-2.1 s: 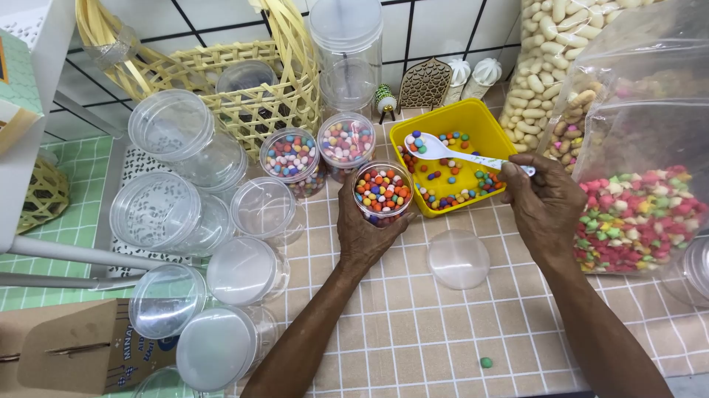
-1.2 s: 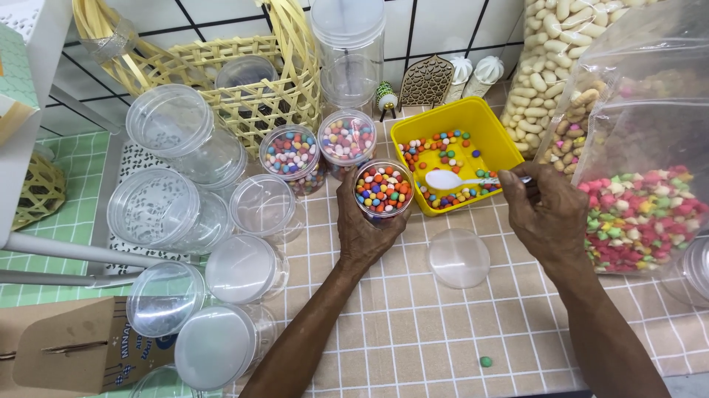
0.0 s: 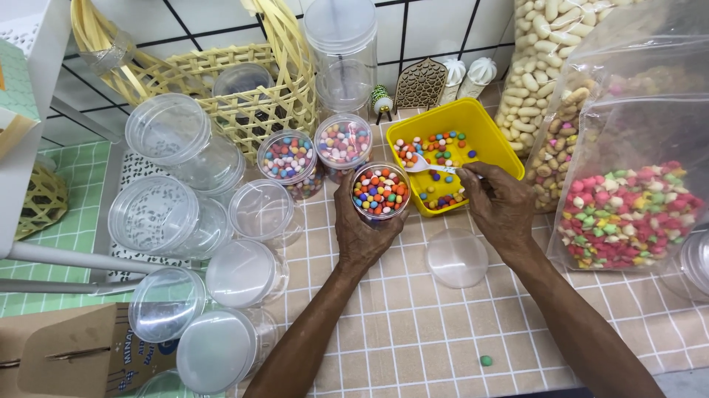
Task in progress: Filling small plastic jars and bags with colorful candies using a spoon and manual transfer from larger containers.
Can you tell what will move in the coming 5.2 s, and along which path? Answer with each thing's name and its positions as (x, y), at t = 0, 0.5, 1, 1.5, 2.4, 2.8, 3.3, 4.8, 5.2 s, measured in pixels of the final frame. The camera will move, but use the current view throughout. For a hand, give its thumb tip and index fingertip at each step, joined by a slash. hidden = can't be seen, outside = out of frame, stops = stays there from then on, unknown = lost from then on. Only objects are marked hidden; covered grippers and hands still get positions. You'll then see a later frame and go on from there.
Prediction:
white plastic spoon: (438, 168) (452, 157) (420, 191) (464, 162) (450, 162) (447, 161) (445, 156) (480, 162) (468, 147)
right hand: (465, 167)/(465, 167) (504, 162)/(503, 159) (461, 206)/(462, 197) (502, 185)/(504, 186) (475, 160)/(480, 157) (476, 163)/(480, 154) (472, 161)/(479, 153) (503, 173)/(502, 167) (484, 168)/(483, 164)

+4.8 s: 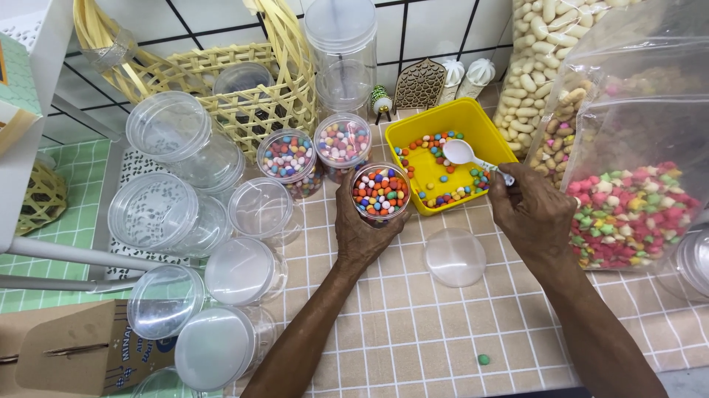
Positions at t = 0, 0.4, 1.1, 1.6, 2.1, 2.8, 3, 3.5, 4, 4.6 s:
white plastic spoon: (477, 161) (466, 147) (466, 147) (445, 168) (451, 159) (475, 157) (483, 151) (457, 174) (451, 170) (435, 167)
right hand: (500, 173)/(500, 167) (482, 168)/(481, 164) (485, 170)/(477, 165) (473, 177)/(474, 166) (492, 164)/(496, 156) (499, 178)/(494, 174) (508, 167)/(501, 164) (495, 176)/(493, 173) (495, 171)/(497, 165) (478, 196)/(475, 193)

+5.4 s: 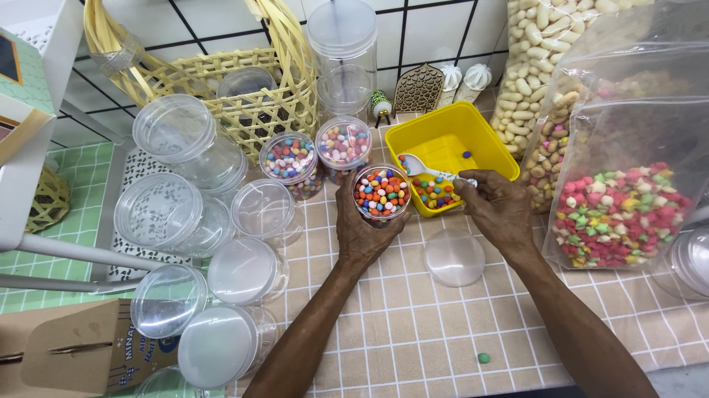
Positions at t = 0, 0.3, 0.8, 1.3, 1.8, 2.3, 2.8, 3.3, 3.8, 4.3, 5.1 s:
white plastic spoon: (434, 174) (441, 167) (449, 159) (429, 183) (455, 164) (464, 177) (450, 177) (443, 175) (464, 166) (439, 168) (457, 174)
right hand: (462, 182)/(464, 171) (481, 173)/(482, 165) (495, 167)/(498, 160) (471, 205)/(471, 202) (492, 185)/(489, 183) (499, 176)/(500, 176) (497, 171)/(492, 169) (505, 174)/(499, 170) (494, 175)/(495, 171) (470, 177)/(467, 171) (508, 166)/(504, 168)

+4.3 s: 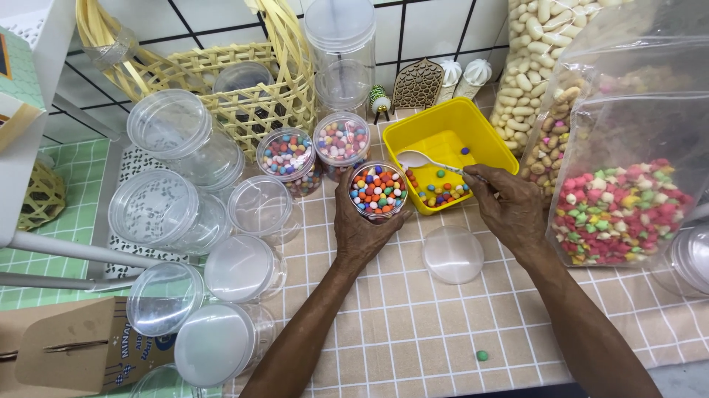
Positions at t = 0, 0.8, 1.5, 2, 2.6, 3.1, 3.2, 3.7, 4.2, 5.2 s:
white plastic spoon: (438, 165) (456, 171) (428, 173) (413, 191) (459, 149) (475, 150) (480, 165) (448, 159) (481, 161) (466, 188)
right hand: (469, 174)/(466, 167) (508, 162)/(504, 164) (471, 199)/(470, 194) (458, 213)/(455, 212) (497, 173)/(497, 172) (498, 168)/(493, 166) (495, 175)/(490, 171) (477, 171)/(470, 169) (494, 171)/(493, 168) (487, 187)/(486, 179)

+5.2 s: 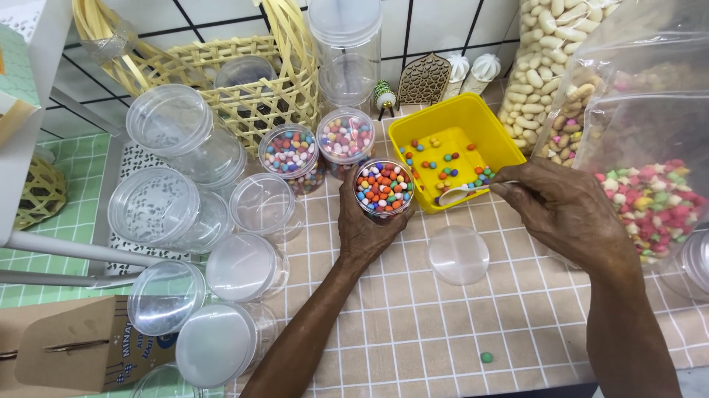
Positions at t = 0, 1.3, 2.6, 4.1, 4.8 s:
white plastic spoon: (474, 189) (491, 173) (467, 154) (435, 156) (435, 146)
right hand: (496, 188)/(495, 180) (513, 158)/(511, 157) (486, 161)/(483, 158) (459, 161)/(459, 154) (477, 155)/(480, 143)

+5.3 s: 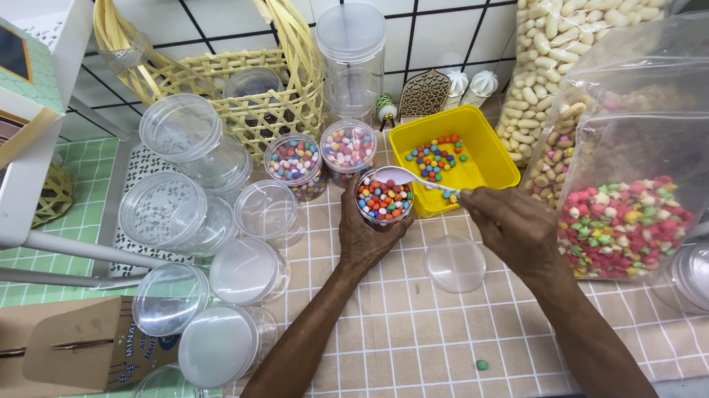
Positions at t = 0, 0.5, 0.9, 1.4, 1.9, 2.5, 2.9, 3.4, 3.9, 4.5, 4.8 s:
white plastic spoon: (419, 181) (459, 180) (455, 183) (436, 158) (437, 157) (423, 185) (430, 180) (478, 186) (457, 157) (441, 146) (445, 145)
right hand: (469, 198)/(461, 193) (492, 183)/(509, 177) (490, 169)/(494, 171) (463, 158)/(466, 152) (469, 165)/(475, 152) (466, 201)/(472, 186) (486, 192)/(488, 193) (504, 174)/(516, 173) (486, 147)/(487, 148) (475, 148)/(479, 139) (483, 143)/(488, 133)

